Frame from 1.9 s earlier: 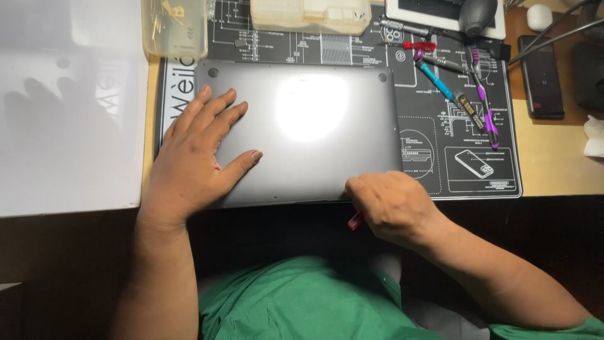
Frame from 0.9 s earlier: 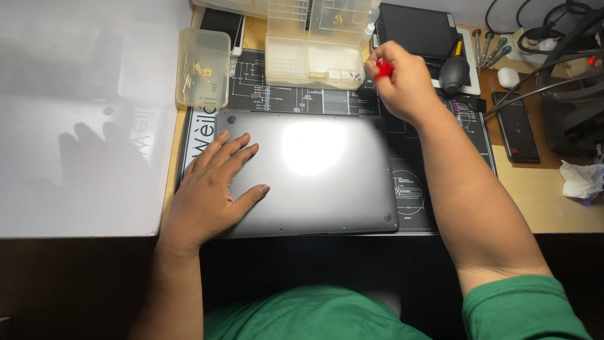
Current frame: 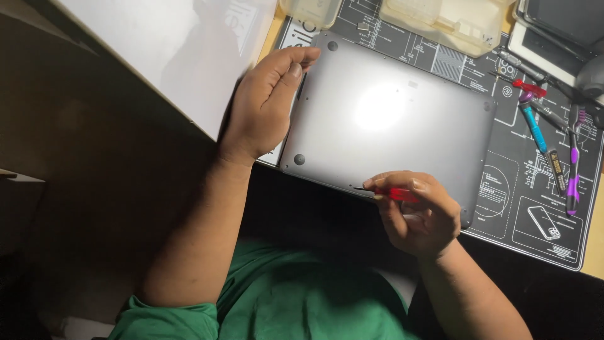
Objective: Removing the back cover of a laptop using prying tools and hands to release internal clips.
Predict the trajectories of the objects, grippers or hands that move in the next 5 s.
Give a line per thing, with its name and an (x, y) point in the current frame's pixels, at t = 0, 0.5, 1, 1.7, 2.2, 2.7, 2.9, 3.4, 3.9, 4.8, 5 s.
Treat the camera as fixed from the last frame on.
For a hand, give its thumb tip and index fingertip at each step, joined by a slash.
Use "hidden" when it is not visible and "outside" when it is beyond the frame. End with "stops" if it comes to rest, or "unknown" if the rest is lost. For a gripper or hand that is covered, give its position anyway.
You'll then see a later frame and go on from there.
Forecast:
red-handled screwdriver: (393, 194) (384, 191) (383, 189) (369, 212) (381, 206) (383, 196) (383, 194) (374, 210) (369, 206) (368, 198) (366, 190)
left hand: (294, 69)/(318, 54) (295, 67)/(318, 54) (298, 67)/(320, 55) (302, 67)/(321, 58) (304, 66)/(322, 57) (305, 67)/(322, 58) stops
right hand: (385, 194)/(417, 187) (377, 192)/(400, 185) (377, 189)/(402, 186) (368, 225)/(365, 199) (376, 216)/(378, 212) (375, 195)/(394, 194) (376, 194)/(395, 192) (354, 206)/(368, 223) (367, 219)/(354, 219) (363, 223)/(367, 208) (381, 201)/(378, 199)

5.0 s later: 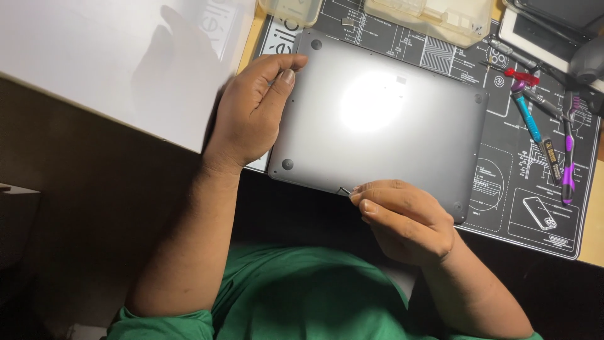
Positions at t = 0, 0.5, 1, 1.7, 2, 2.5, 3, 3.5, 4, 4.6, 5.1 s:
gray laptop: (378, 127) (378, 127) (378, 127) (378, 127) (378, 127) (378, 127) (378, 127) (378, 127) (378, 127) (386, 129) (394, 129)
red-handled screwdriver: (353, 195) (363, 202) (355, 211) (355, 203) (365, 198) (373, 209) (341, 219) (340, 214) (514, 27) (508, 127) (504, 135)
left hand: (288, 73)/(305, 63) (287, 72)/(305, 62) (287, 72)/(305, 62) (288, 72)/(306, 62) (287, 72)/(304, 63) (287, 73)/(305, 62) (295, 78)/(305, 63) (305, 85)/(307, 64) (297, 82)/(300, 60) (316, 195)/(288, 107) (326, 192)/(321, 101)
right hand: (369, 206)/(366, 204) (354, 207)/(361, 213) (361, 210)/(358, 206) (362, 204)/(364, 204) (356, 196)/(376, 196) (361, 200)/(367, 177) (347, 193)/(338, 184) (345, 187)/(347, 190) (498, 18)/(501, 31) (501, 119)/(500, 131) (493, 121)/(487, 135)

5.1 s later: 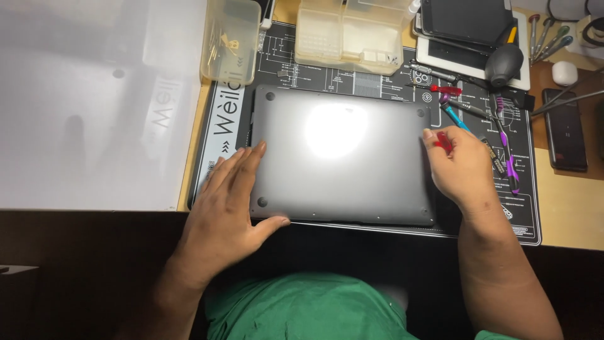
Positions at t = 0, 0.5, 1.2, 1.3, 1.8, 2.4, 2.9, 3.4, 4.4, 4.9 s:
gray laptop: (343, 155) (359, 147) (353, 145) stops
red-handled screwdriver: (443, 143) (469, 126) (333, 189) (304, 182) (287, 176) (279, 190) (276, 189) (286, 172) (258, 195) (243, 207)
left hand: (287, 223)/(263, 147) (307, 199)/(285, 114) (252, 160)/(264, 150) (261, 167)/(266, 154) (265, 172)/(269, 157) (262, 172)/(266, 153) (262, 172)/(264, 151) (263, 171)/(265, 150) (263, 171)/(265, 149) (258, 202)/(275, 175)
right hand: (428, 133)/(430, 144) (456, 118)/(445, 133) (316, 196)/(324, 167) (292, 190)/(315, 143) (282, 186)/(282, 152) (276, 195)/(270, 169) (274, 193)/(262, 169) (282, 182)/(282, 147) (260, 211)/(236, 208) (260, 213)/(245, 189)

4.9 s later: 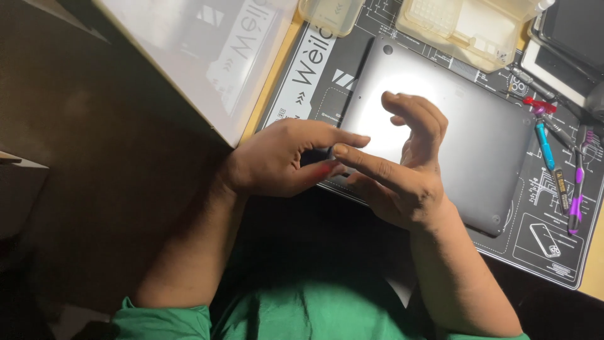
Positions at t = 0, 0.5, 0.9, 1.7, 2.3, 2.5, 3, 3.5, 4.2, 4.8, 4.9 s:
red-handled screwdriver: (327, 167) (343, 165) (349, 155) (346, 152) (388, 132) (350, 170) (333, 176) (453, 84) (547, 66) (556, 125) (553, 127)
left hand: (344, 167)/(367, 143) (354, 165)/(353, 173) (335, 158)/(351, 131) (326, 115)/(340, 104) (325, 112)/(339, 104) (325, 112)/(340, 104) (333, 123)/(340, 105) (336, 122)/(341, 105) (336, 125)/(341, 108) (337, 103)/(349, 84) (341, 95)/(347, 81)
right hand: (350, 179)/(336, 149) (354, 163)/(353, 147) (353, 157)/(350, 139) (347, 162)/(343, 132) (382, 146)/(409, 101) (344, 167)/(339, 145) (336, 167)/(341, 165) (442, 101)/(456, 79) (539, 57)/(540, 48) (554, 135)/(567, 124) (550, 137)/(562, 124)

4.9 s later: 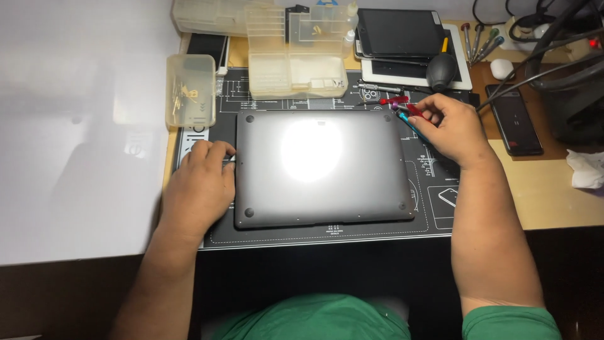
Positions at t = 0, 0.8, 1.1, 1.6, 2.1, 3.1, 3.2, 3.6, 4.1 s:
gray laptop: (323, 167) (322, 172) (322, 173) stops
left hand: (227, 169)/(229, 155) (297, 128)/(296, 107) (307, 132)/(295, 109) (317, 142)/(296, 114) (325, 148)/(301, 116) (289, 131)/(289, 113) (287, 130)/(288, 112) (236, 126)/(256, 116) (224, 127)/(238, 115)
right hand: (417, 121)/(419, 108) (448, 113)/(444, 104) (450, 115)/(446, 110) (431, 109)/(427, 99) (435, 101)/(434, 99) (438, 106)/(438, 96) (433, 113)/(432, 106) (415, 132)/(415, 123) (421, 111)/(419, 104)

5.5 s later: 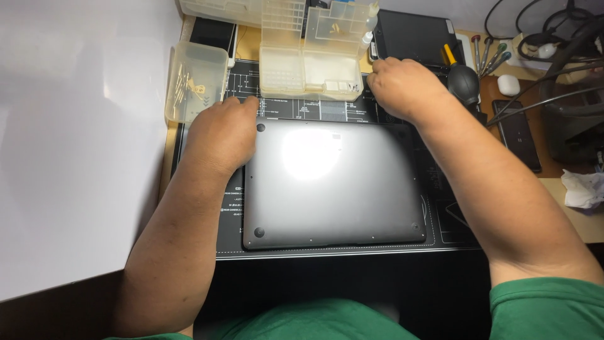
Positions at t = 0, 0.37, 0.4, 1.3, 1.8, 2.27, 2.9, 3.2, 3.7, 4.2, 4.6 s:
flat metal pry tool with black and gold handle: hidden hidden hidden hidden (451, 188) (433, 206) (460, 228) (446, 258) (440, 255) (447, 258) (446, 258)
black plastic spudger: hidden hidden hidden (436, 168) (442, 183) stops
left hand: (227, 133)/(244, 123) (230, 133)/(246, 112) (229, 133)/(246, 111) (237, 126)/(251, 105) (311, 130)/(304, 110) (321, 140)/(319, 121) (317, 143)/(316, 115) stops
right hand: (386, 87)/(387, 90) (378, 89)/(381, 93) (377, 89)/(381, 93) (447, 150)/(439, 147) (456, 174)/(467, 178) (440, 196)/(448, 190) (462, 228)/(461, 222) (443, 259)/(445, 249) (437, 257)/(437, 250) (445, 259)/(443, 249) (443, 260)/(442, 250)

